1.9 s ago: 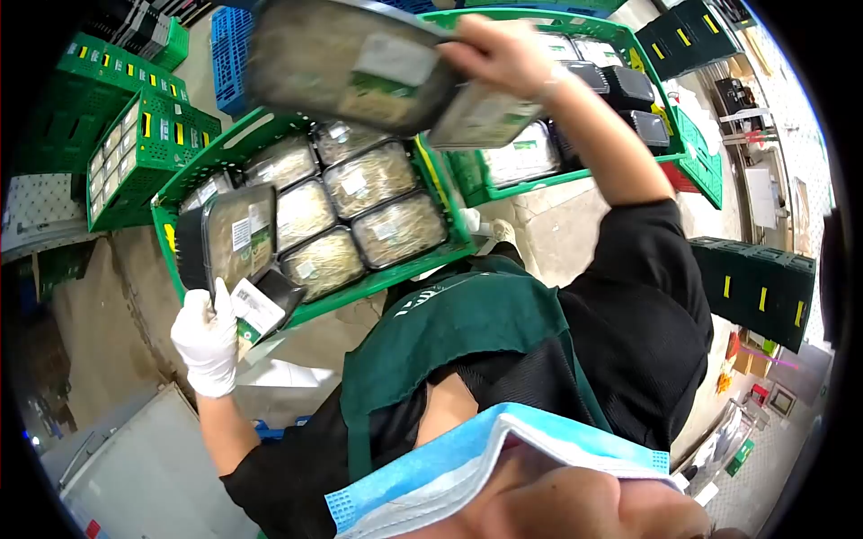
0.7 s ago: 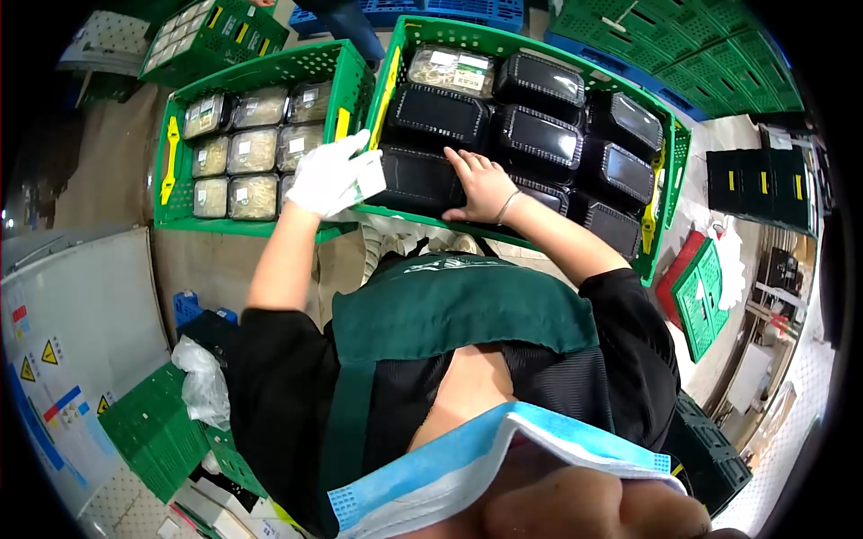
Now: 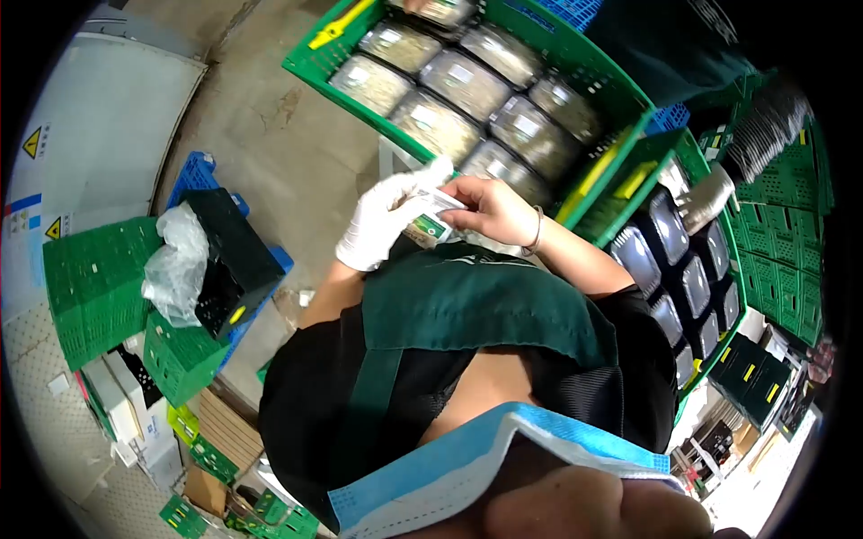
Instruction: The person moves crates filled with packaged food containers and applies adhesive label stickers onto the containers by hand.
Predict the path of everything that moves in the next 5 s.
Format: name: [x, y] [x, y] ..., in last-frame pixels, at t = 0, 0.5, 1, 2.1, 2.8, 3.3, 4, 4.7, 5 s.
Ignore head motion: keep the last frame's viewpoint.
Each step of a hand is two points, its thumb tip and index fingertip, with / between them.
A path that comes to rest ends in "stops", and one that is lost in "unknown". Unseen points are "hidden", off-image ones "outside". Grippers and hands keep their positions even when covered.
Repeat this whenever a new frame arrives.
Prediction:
strip of label stickers: [431, 218] [277, 135] [312, 96] [326, 72] [357, 65] [402, 76] [412, 91] [372, 96] [353, 122]
left hand: [426, 199]/[430, 184] [261, 143]/[267, 139] [295, 107]/[297, 101] [325, 71]/[328, 68] [343, 73]/[347, 65] [378, 76]/[383, 80] [392, 95]/[394, 97] [367, 88]/[369, 86] [358, 107]/[364, 109]
right hand: [448, 217]/[444, 201] [366, 42]/[379, 41] [337, 67]/[348, 63] [338, 60]/[338, 55] [378, 43]/[385, 41] [515, 43]/[523, 36] [445, 69]/[453, 70] [382, 99]/[388, 91] [418, 90]/[421, 85]

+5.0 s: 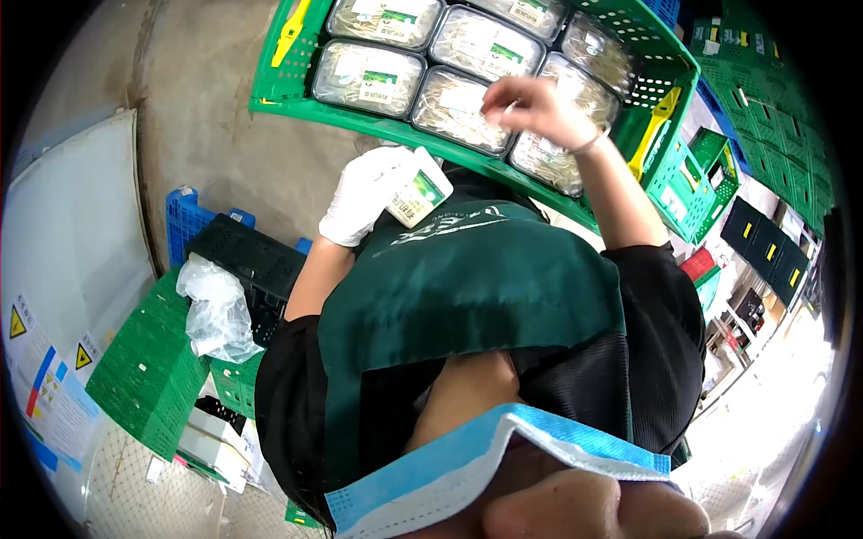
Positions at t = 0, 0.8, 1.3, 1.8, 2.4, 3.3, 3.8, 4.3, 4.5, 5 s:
strip of label stickers: [419, 189] [421, 151] [508, 176] [479, 162] [480, 144] [511, 133] [469, 140] [306, 53] [312, 40] [313, 28]
green crate of packaged food: [481, 61] [481, 61] [481, 61] [481, 61] [481, 61] [481, 61] [481, 61] [479, 57] [486, 55] [514, 60]
left hand: [418, 169]/[421, 161] [391, 154]/[395, 141] [479, 177]/[478, 165] [453, 153]/[459, 139] [460, 154]/[462, 144] [517, 119]/[515, 106] [455, 119]/[455, 108] [303, 3]/[308, 3] outside outside
right hand: [484, 123]/[481, 109] [490, 114]/[499, 84] [605, 125]/[611, 114] [547, 152]/[557, 131] [609, 107]/[612, 95] [530, 123]/[535, 113] [628, 62]/[632, 53] [624, 81]/[646, 66] [652, 145]/[680, 143] [659, 183]/[663, 191]

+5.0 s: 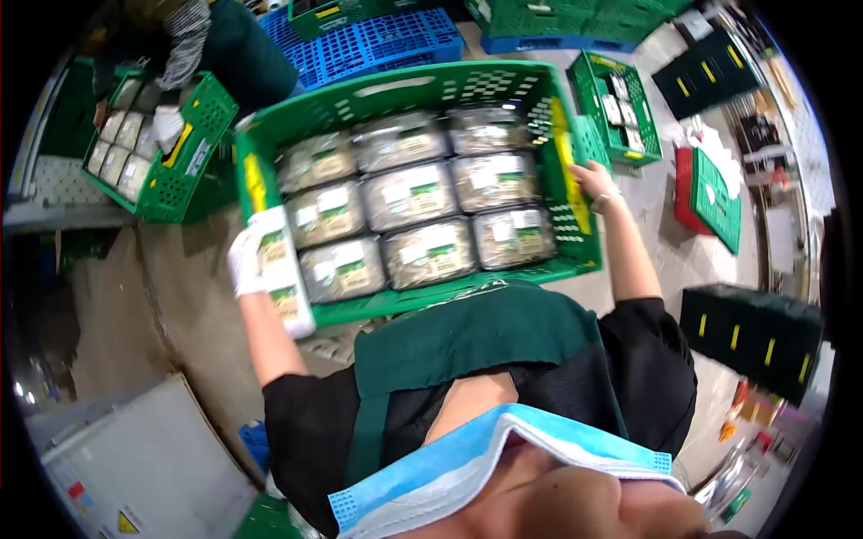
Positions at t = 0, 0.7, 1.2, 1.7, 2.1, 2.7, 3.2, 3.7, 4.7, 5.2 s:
strip of label stickers: [280, 269] [326, 440] [210, 491] [199, 484] [206, 468] [210, 488] [199, 502] [195, 467] [193, 448] [212, 417]
green crate of packaged food: [415, 191] [502, 187] stops
left hand: [259, 231]/[262, 227] [303, 428]/[308, 414] [205, 483]/[205, 480] [200, 491]/[196, 482] [198, 468]/[199, 466] [204, 479]/[203, 477] [200, 506]/[192, 499] [185, 458]/[186, 451] [179, 441]/[179, 431] [211, 435]/[211, 429]
right hand: [568, 164]/[581, 163] [579, 218]/[577, 199] [199, 484]/[195, 478] [198, 408]/[182, 390] [175, 436]/[173, 428] [200, 479]/[197, 474] [177, 370]/[151, 353] [188, 456]/[184, 449] [189, 434]/[184, 424] [199, 251]/[186, 232]

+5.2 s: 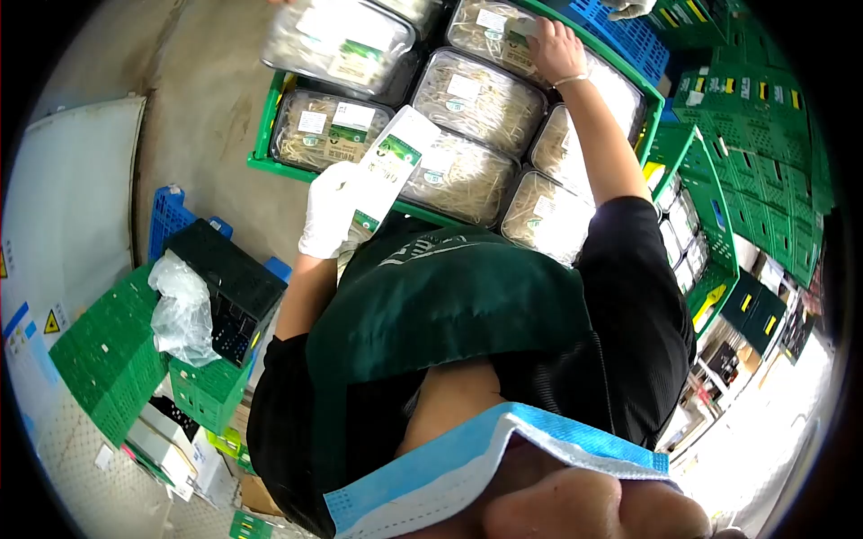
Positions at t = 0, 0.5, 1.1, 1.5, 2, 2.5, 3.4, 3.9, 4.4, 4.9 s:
strip of label stickers: [390, 164] [438, 240] [390, 279] [394, 292] [444, 303] [502, 256] [539, 254] [579, 250] [443, 234] [318, 243]
left hand: [363, 181]/[365, 174] [430, 218]/[423, 214] [375, 291]/[374, 273] [372, 308]/[371, 304] [432, 301]/[430, 291] [480, 274]/[482, 264] [517, 268]/[517, 252] [557, 262]/[546, 265] [424, 252]/[429, 242] [311, 249]/[312, 222]
right hand: [529, 36]/[541, 15] [456, 221]/[457, 208] [420, 277]/[420, 253] [478, 205]/[485, 185] [471, 311]/[468, 298] [573, 229]/[587, 208] [610, 182]/[640, 155] [637, 172]/[640, 167] [625, 101]/[638, 97] [336, 240]/[332, 229]

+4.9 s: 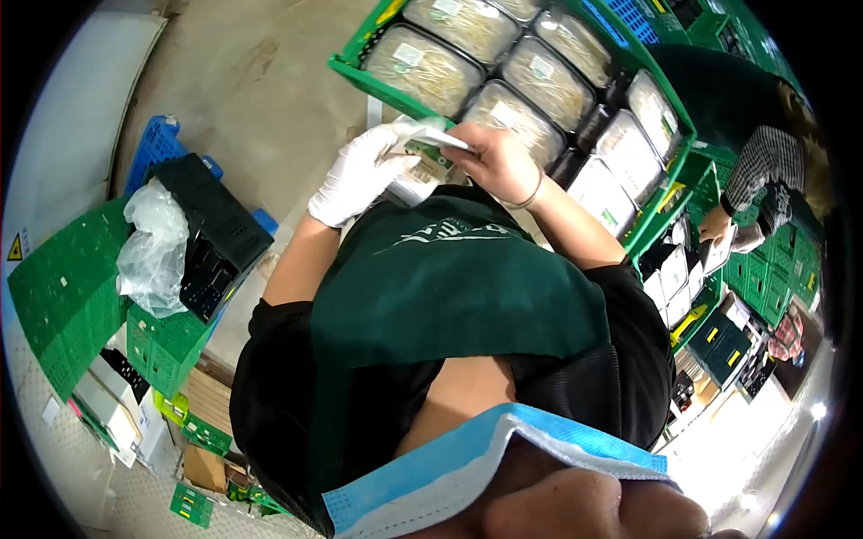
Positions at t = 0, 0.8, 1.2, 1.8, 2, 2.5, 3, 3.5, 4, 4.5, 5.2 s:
strip of label stickers: [422, 155] [388, 122] [420, 95] [451, 80] [438, 70] [472, 80] [560, 120] [539, 146] [501, 156] [512, 188] [499, 216]
left hand: [410, 159]/[419, 132] [360, 139]/[361, 123] [404, 114]/[405, 108] [423, 99]/[426, 95] [408, 93]/[406, 87] [446, 101]/[440, 82] [544, 131]/[540, 126] [521, 142]/[519, 137] [480, 165]/[479, 163] [515, 176]/[505, 172] [486, 203]/[488, 185]
right hand: [449, 155]/[447, 143] [415, 108]/[417, 87] [488, 15]/[497, 5] [490, 37]/[490, 32] outside [511, 45]/[495, 32] [607, 67]/[607, 65] [570, 135]/[568, 127] [565, 96]/[583, 85] [529, 186]/[531, 172] [533, 214]/[539, 193]

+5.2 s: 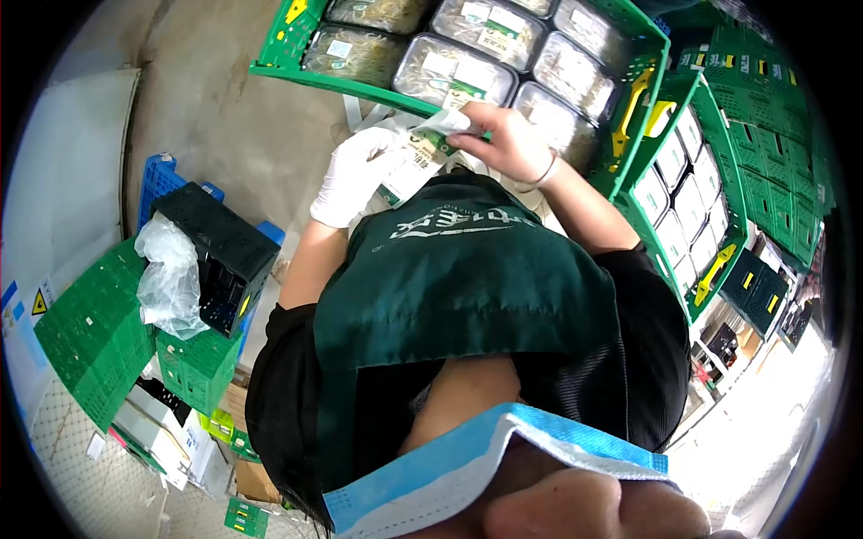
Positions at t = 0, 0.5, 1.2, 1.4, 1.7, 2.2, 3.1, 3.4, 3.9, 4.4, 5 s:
strip of label stickers: [418, 156] [482, 142] [536, 177] [568, 164] [535, 141] [543, 152] [555, 142] [494, 119] [302, 112] [281, 99] [301, 73]
left hand: [399, 147]/[402, 129] [460, 150]/[458, 147] [537, 163]/[536, 149] [550, 156]/[544, 152] [506, 166]/[501, 148] [557, 146]/[556, 146] [544, 147]/[541, 139] [486, 118]/[483, 100] [274, 135]/[277, 127] [265, 122]/[270, 107] [281, 94]/[287, 89]
right hand: [454, 145]/[458, 120] [587, 139]/[593, 127] [578, 179]/[575, 167] [609, 136]/[609, 131] [624, 77]/[624, 70] [617, 81]/[618, 68] [618, 38]/[626, 30] [573, 37]/[586, 13] [374, 5]/outside [303, 69]/[303, 54] [396, 1]/outside

